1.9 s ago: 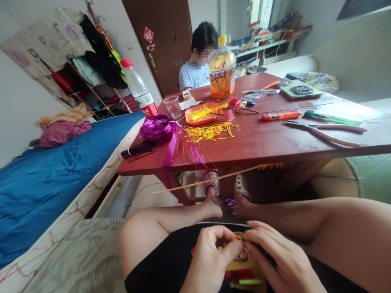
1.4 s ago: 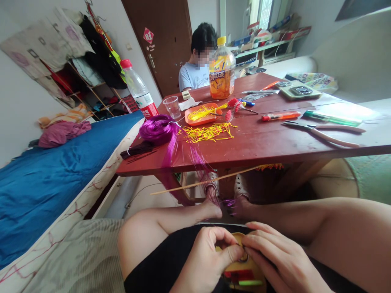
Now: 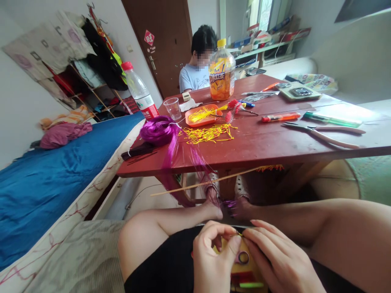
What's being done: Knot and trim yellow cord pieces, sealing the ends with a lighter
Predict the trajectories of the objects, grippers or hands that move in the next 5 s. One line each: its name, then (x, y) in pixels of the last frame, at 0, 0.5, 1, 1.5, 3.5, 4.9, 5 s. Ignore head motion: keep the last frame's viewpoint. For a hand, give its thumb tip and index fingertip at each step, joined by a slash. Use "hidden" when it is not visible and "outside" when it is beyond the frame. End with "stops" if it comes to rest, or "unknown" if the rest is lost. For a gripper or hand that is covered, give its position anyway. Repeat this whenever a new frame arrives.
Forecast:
short yellow cord piece: (239, 234) (239, 235) (239, 239) (239, 239) (239, 253) (235, 258) (233, 260)
left hand: (239, 234)/(237, 238) (239, 240)/(235, 245) (238, 249)/(234, 243) (240, 243)/(234, 241) (243, 268)/(247, 277) (238, 267)/(238, 281) (233, 262)/(233, 265)
right hand: (258, 240)/(243, 239) (255, 238)/(242, 238) (254, 239)/(242, 243) (250, 245)/(238, 247) (238, 248)/(239, 259) (232, 257)/(232, 269) (231, 258)/(233, 273)

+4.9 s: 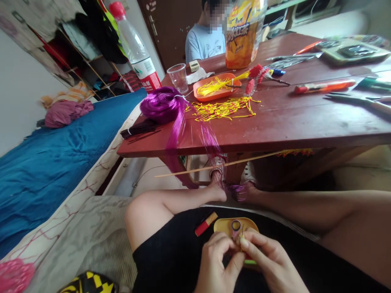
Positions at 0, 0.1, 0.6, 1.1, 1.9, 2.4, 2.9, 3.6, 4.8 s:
short yellow cord piece: (241, 241) (239, 242) (240, 248) (237, 245) (240, 243) (241, 245) (241, 257) (236, 245) (239, 240)
left hand: (243, 249)/(243, 261) (240, 245)/(239, 247) (235, 235)/(235, 253) (236, 230)/(235, 249) (251, 250)/(251, 263) (241, 246)/(238, 249) (236, 241)/(237, 251) (235, 232)/(233, 243) (244, 243)/(246, 251)
right hand: (239, 241)/(237, 250) (238, 242)/(239, 254) (233, 244)/(238, 259) (237, 242)/(245, 262) (242, 241)/(240, 249) (240, 240)/(239, 252) (234, 248)/(243, 269) (236, 242)/(236, 256) (240, 237)/(239, 249)

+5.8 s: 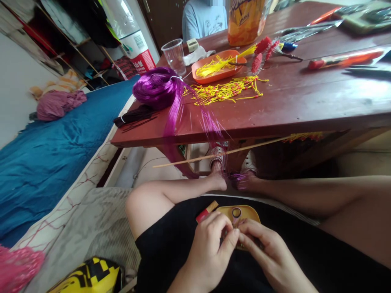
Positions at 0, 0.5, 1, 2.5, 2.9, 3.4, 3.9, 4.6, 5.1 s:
short yellow cord piece: (239, 236) (237, 236) (240, 229) (242, 233) (244, 237) (241, 240) (243, 247) (250, 228) (244, 229)
left hand: (236, 230)/(235, 241) (235, 226)/(236, 242) (240, 228)/(239, 233) (249, 237)/(251, 244) (246, 244)/(251, 249) (250, 239)/(247, 251) (257, 254)/(257, 269) (246, 223)/(249, 230) (238, 222)/(249, 236)
right hand: (234, 232)/(239, 248) (233, 230)/(239, 248) (240, 225)/(240, 241) (243, 229)/(239, 231) (245, 224)/(240, 229) (242, 231)/(240, 239) (242, 239)/(241, 247) (262, 234)/(251, 240) (244, 234)/(244, 251)

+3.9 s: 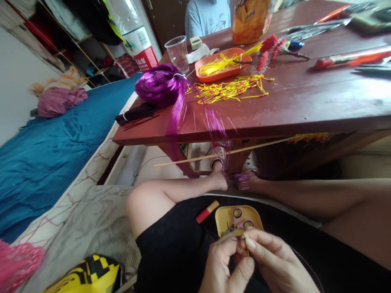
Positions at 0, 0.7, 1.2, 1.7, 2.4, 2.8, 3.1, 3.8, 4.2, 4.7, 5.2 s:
short yellow cord piece: (246, 247) (254, 227) (248, 228) (245, 226) (244, 221) (247, 226) (246, 225) (247, 227) (245, 224) (240, 229) (240, 233)
left hand: (261, 254)/(260, 269) (250, 223)/(253, 230) (242, 221)/(253, 236) (242, 218)/(240, 231) (234, 212)/(230, 224) (247, 225)/(249, 227) (245, 223)/(248, 233) (246, 222)/(246, 233) (236, 217)/(242, 229) (240, 221)/(241, 245) (241, 223)/(236, 244)
right hand: (246, 238)/(244, 247) (267, 234)/(254, 240) (247, 234)/(247, 251) (246, 232)/(245, 237) (251, 226)/(247, 226) (257, 229)/(244, 225) (263, 230)/(246, 229) (249, 226)/(245, 235) (254, 223)/(250, 233) (245, 235)/(242, 239) (243, 235)/(241, 240)

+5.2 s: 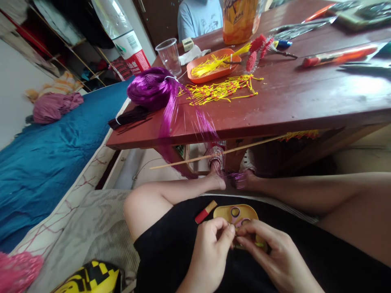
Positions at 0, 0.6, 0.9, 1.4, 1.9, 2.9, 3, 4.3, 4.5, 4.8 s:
short yellow cord piece: (236, 234) (238, 235) (241, 232) (243, 234) (237, 232) (248, 246) (244, 239) (237, 230) (238, 230) (239, 234)
left hand: (236, 224)/(233, 246) (236, 224)/(241, 241) (238, 244)/(252, 249) (235, 219)/(233, 233) (241, 225)/(235, 239) (245, 258)/(243, 268) (241, 244)/(240, 258) (236, 233)/(239, 246) (236, 230)/(238, 245) (242, 225)/(242, 240)
right hand: (239, 236)/(238, 241) (240, 236)/(237, 244) (240, 245)/(246, 254) (239, 234)/(236, 236) (246, 237)/(237, 240) (244, 256)/(250, 263) (243, 245)/(246, 255) (236, 238)/(243, 246) (238, 231)/(243, 243) (240, 236)/(245, 249)

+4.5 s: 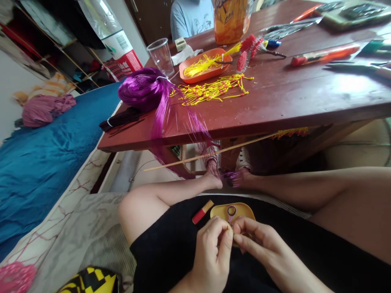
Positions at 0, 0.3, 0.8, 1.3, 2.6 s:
short yellow cord piece: (233, 230) (235, 233) (234, 231) (235, 228) (243, 231)
left hand: (232, 230)/(234, 245) (237, 225)/(237, 239) (238, 221)/(229, 235) (236, 222)/(237, 237) (233, 232)/(234, 250)

